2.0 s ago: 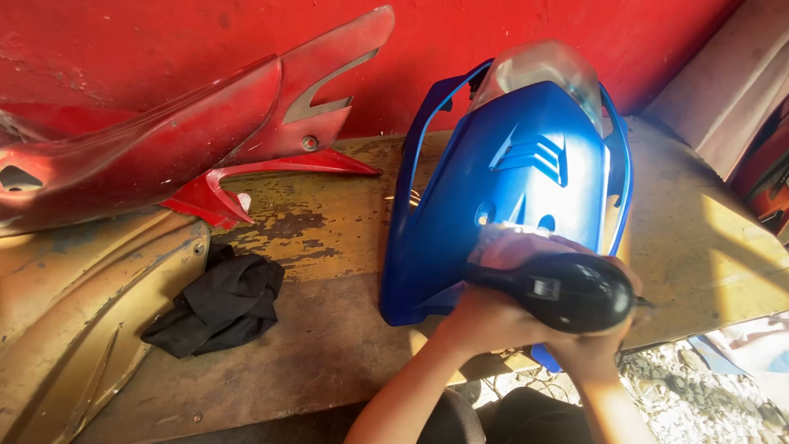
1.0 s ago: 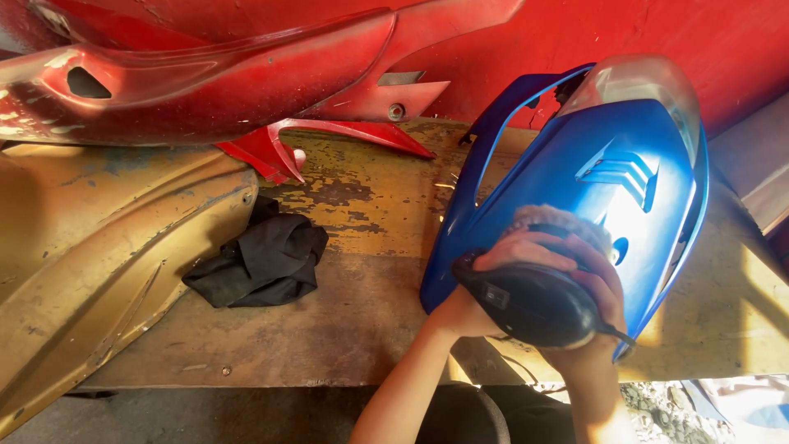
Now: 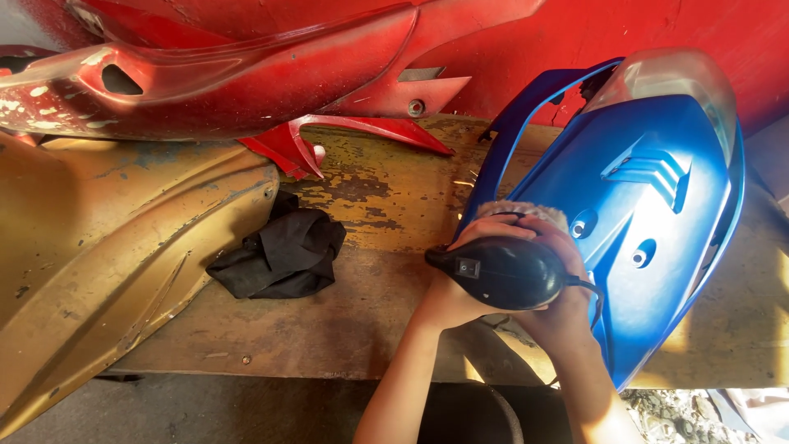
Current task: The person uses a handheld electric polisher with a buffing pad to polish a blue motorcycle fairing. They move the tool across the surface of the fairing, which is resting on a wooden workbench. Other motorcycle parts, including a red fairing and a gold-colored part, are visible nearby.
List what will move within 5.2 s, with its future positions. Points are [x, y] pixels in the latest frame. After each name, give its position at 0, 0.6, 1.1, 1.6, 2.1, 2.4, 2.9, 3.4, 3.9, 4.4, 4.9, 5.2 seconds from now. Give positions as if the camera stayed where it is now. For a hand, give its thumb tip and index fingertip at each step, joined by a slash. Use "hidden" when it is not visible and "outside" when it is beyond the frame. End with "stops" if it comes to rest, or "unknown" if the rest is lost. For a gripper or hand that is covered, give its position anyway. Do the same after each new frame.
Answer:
black electric polisher with buffing pad: [508, 264] [498, 258] [484, 260] [471, 258] [465, 280] [465, 275] [572, 264] [645, 288] [690, 311] [752, 326] outside [773, 333]
blue motorcycle front fairing with headlight: [623, 207] [623, 207] [623, 207] [623, 207] [623, 207] [623, 207] [623, 207] [623, 207] [623, 207] [602, 219] [606, 217] [611, 200]
left hand: [538, 303]/[522, 243] [531, 297]/[504, 232] [520, 297]/[490, 232] [510, 292]/[471, 232] [495, 304]/[451, 253] [489, 301]/[449, 251] [603, 293]/[591, 242] [679, 310]/[688, 274] [710, 349]/[737, 297] [562, 185]/[540, 168] [592, 200]/[555, 200] [626, 258]/[591, 223]
right hand: [489, 280]/[537, 231] [478, 272]/[521, 226] [469, 277]/[507, 228] [460, 283]/[487, 226] [463, 306]/[469, 250] [461, 299]/[469, 249] [545, 279]/[601, 247] [641, 281]/[680, 276] [697, 294]/[736, 310] [689, 308]/outside [746, 324]/outside [721, 319]/outside

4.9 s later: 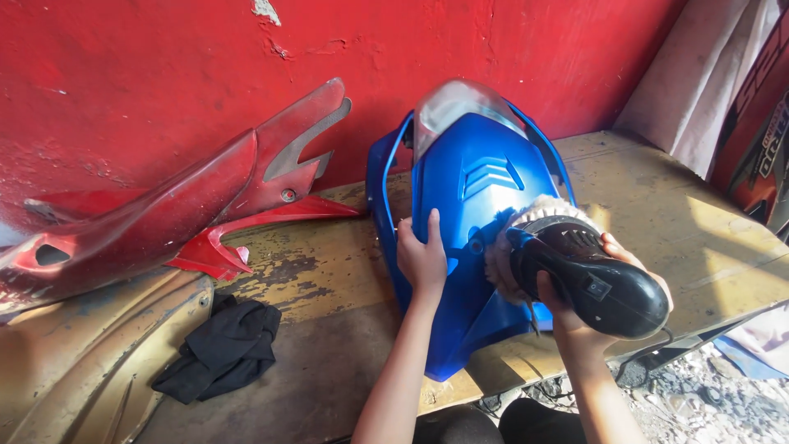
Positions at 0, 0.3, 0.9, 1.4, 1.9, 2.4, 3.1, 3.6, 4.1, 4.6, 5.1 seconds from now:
black electric polisher with buffing pad: [576, 274] [567, 269] [562, 267] [523, 257] [500, 254] [474, 238] [445, 238] [432, 232] [420, 232] [379, 251] [372, 265]
left hand: [435, 212]/[420, 219] [449, 250]/[419, 233] [604, 314]/[571, 231] [551, 283]/[535, 239] [517, 276]/[500, 234] [499, 261]/[479, 221] [463, 257]/[444, 220] [449, 251]/[429, 217] [432, 253]/[412, 217] [394, 263]/[366, 236] [393, 273]/[362, 249]
right hand: [542, 270]/[610, 249] [535, 272]/[600, 247] [564, 263]/[587, 247] [520, 253]/[536, 238] [503, 244]/[512, 227] [462, 242]/[505, 216] [434, 265]/[485, 217] [429, 250]/[468, 209] [418, 248]/[454, 211] [384, 266]/[397, 227] [381, 272]/[386, 246]

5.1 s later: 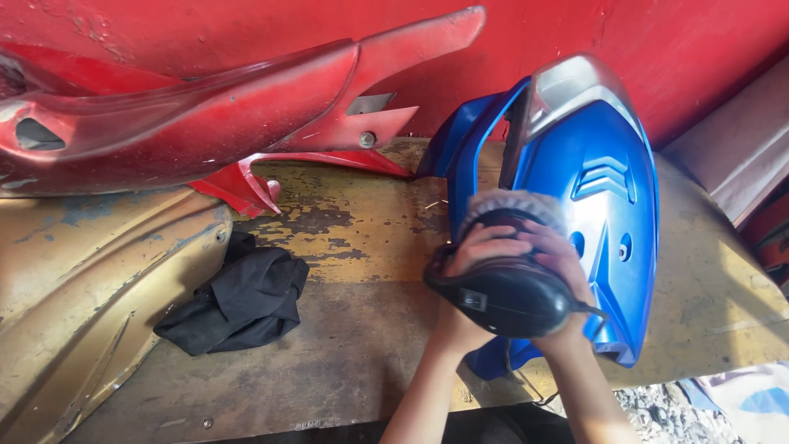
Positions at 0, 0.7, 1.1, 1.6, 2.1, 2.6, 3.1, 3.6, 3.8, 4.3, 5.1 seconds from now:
black electric polisher with buffing pad: [508, 274] [476, 298] [494, 326] [556, 348] [679, 283] [687, 231] [690, 216] [672, 206] [730, 251] [772, 273] outside
left hand: [539, 293]/[515, 257] [529, 333]/[475, 272] [545, 362]/[486, 309] [581, 362]/[558, 331] [718, 315]/[722, 258] [723, 278]/[732, 209] [738, 257]/[752, 192] [714, 245]/[722, 183] [766, 287]/outside outside outside
right hand: [503, 281]/[536, 257] [480, 313]/[489, 277] [493, 346]/[505, 311] [553, 358]/[580, 335] [633, 288]/[697, 262] [631, 246]/[706, 212] [630, 235]/[718, 198] [622, 238]/[706, 189] [668, 251]/[714, 232] [715, 260]/[786, 243] [776, 283]/outside

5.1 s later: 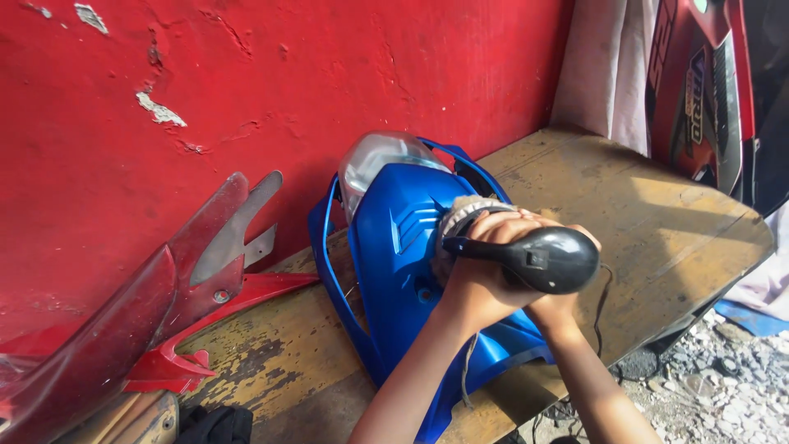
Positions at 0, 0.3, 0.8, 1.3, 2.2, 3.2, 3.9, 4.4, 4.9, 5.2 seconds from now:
black electric polisher with buffing pad: [524, 250] [526, 258] [536, 249] [528, 259] [506, 296] [459, 249] [428, 253] [380, 248] [321, 233] [326, 216]
left hand: [549, 277]/[539, 228] [556, 292]/[540, 235] [382, 244]/[372, 232] [364, 253]/[353, 255] [541, 331]/[516, 260] [488, 292]/[465, 232] [451, 293]/[420, 237] [397, 284]/[353, 230] [338, 264]/[328, 226] [338, 248]/[329, 208]
right hand: [508, 255]/[532, 226] [515, 260]/[554, 232] [526, 255]/[578, 229] [513, 265]/[566, 239] [497, 292]/[526, 264] [458, 265]/[476, 237] [436, 265]/[456, 231] [390, 259]/[405, 224] [327, 246]/[341, 202] [333, 230]/[354, 190]

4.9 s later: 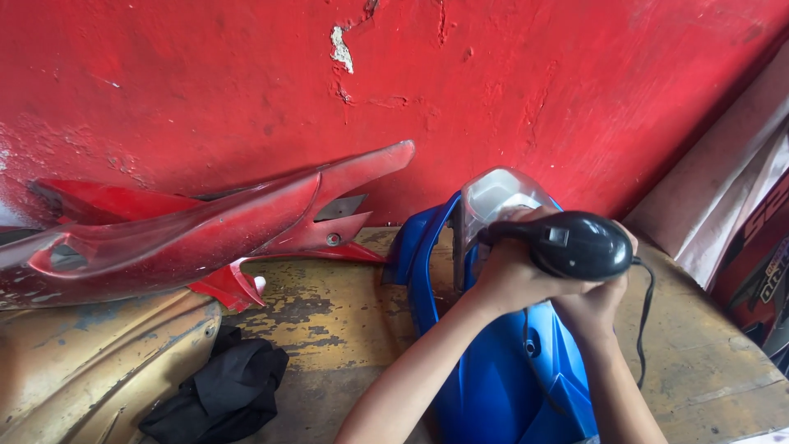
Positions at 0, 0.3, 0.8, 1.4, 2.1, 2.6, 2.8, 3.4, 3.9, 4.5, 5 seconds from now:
black electric polisher with buffing pad: [557, 244] [561, 230] [555, 212] [542, 192] [527, 176] [526, 187] [512, 201] [491, 272] [426, 293] [405, 318] [417, 366]
left hand: [595, 285]/[573, 242] [595, 270]/[577, 226] [582, 248]/[568, 206] [568, 225]/[560, 197] [554, 210]/[551, 176] [550, 225]/[549, 192] [540, 237]/[535, 199] [517, 309]/[498, 242] [470, 315]/[436, 263] [440, 347]/[396, 299] [442, 390]/[399, 337]
right hand: [542, 257]/[593, 227] [544, 244]/[594, 220] [536, 216]/[590, 190] [527, 198]/[566, 178] [512, 185]/[559, 158] [514, 197]/[555, 171] [498, 217]/[544, 178] [478, 296]/[532, 246] [428, 312]/[440, 265] [407, 343]/[399, 291] [418, 390]/[406, 341]

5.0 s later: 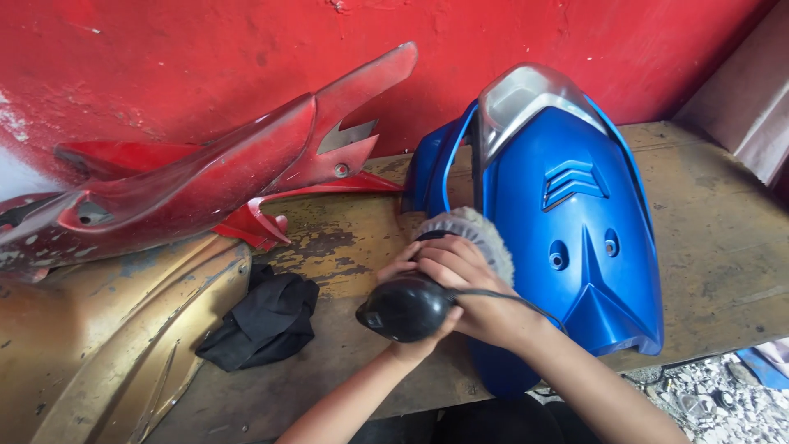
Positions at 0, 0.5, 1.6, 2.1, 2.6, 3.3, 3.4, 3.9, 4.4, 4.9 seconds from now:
black electric polisher with buffing pad: [429, 286] [749, 269] outside [733, 273] [664, 293] [635, 317] [647, 316] [653, 318] [690, 277] [710, 266]
blue motorcycle front fairing with headlight: [555, 222] [566, 235] [586, 234] [628, 218] stops
left hand: [456, 307]/[411, 260] [525, 230]/[482, 196] [520, 183]/[512, 179] [722, 378]/[711, 265] [718, 334]/[755, 279] [698, 342]/[732, 306] [714, 346]/[748, 307] [718, 342]/[740, 306] [743, 309]/[770, 270] [746, 305]/[774, 267]
right hand: [432, 309]/[414, 262] [700, 270]/outside [760, 275]/outside [666, 275]/[741, 250] [624, 291]/[642, 277] [643, 299]/[646, 289] [651, 301]/[652, 292] [669, 303]/[668, 298] [676, 248]/[690, 242] [696, 239]/[730, 232]

